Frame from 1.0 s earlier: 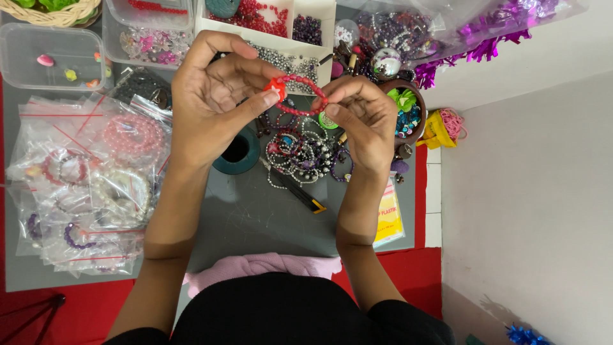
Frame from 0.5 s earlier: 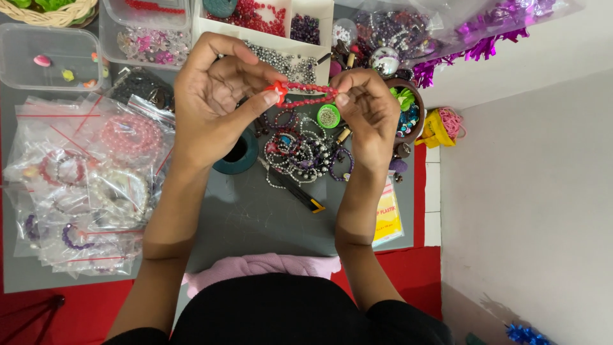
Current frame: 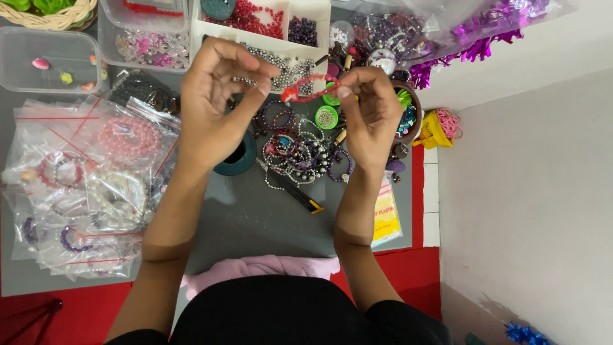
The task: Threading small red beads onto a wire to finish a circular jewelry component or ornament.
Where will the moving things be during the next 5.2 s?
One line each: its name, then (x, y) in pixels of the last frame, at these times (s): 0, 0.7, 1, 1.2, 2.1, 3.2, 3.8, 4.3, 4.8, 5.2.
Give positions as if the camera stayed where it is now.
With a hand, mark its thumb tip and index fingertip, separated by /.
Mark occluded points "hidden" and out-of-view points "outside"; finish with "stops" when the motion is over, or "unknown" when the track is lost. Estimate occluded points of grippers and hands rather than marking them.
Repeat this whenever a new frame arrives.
red bead bracelet with butterfly charm: (310, 88) (290, 77) (282, 84) (294, 103) (304, 133) (304, 103) (304, 101) (298, 110) (309, 120) (309, 115)
left hand: (271, 84)/(256, 70) (293, 98)/(300, 75) (282, 89)/(284, 91) (297, 101)/(297, 115) (320, 127)/(298, 161) (273, 90)/(287, 97) (288, 104)/(279, 84) (289, 109)/(290, 94) (294, 113)/(288, 99) (302, 112)/(291, 101)
right hand: (341, 85)/(343, 85) (321, 96)/(317, 103) (305, 115)/(307, 114) (314, 115)/(317, 116) (303, 138)/(310, 106) (328, 117)/(333, 102) (326, 110)/(337, 95) (296, 120)/(300, 90) (319, 124)/(323, 115) (313, 118)/(316, 104)

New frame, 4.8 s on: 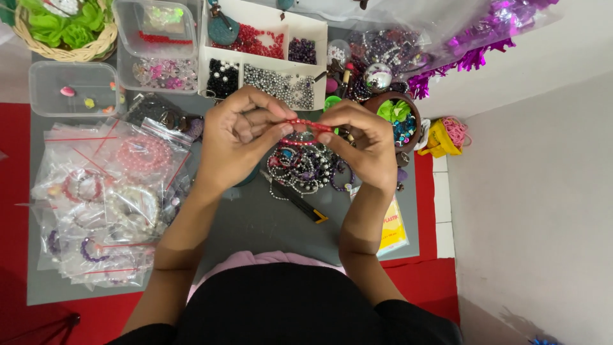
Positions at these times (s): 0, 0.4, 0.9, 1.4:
left hand: (290, 127)/(283, 114) (296, 126)/(286, 116) (294, 125)/(288, 115) (298, 130)/(298, 118)
right hand: (315, 136)/(318, 127) (308, 131)/(310, 118) (307, 127)/(313, 121) (322, 119)/(326, 113)

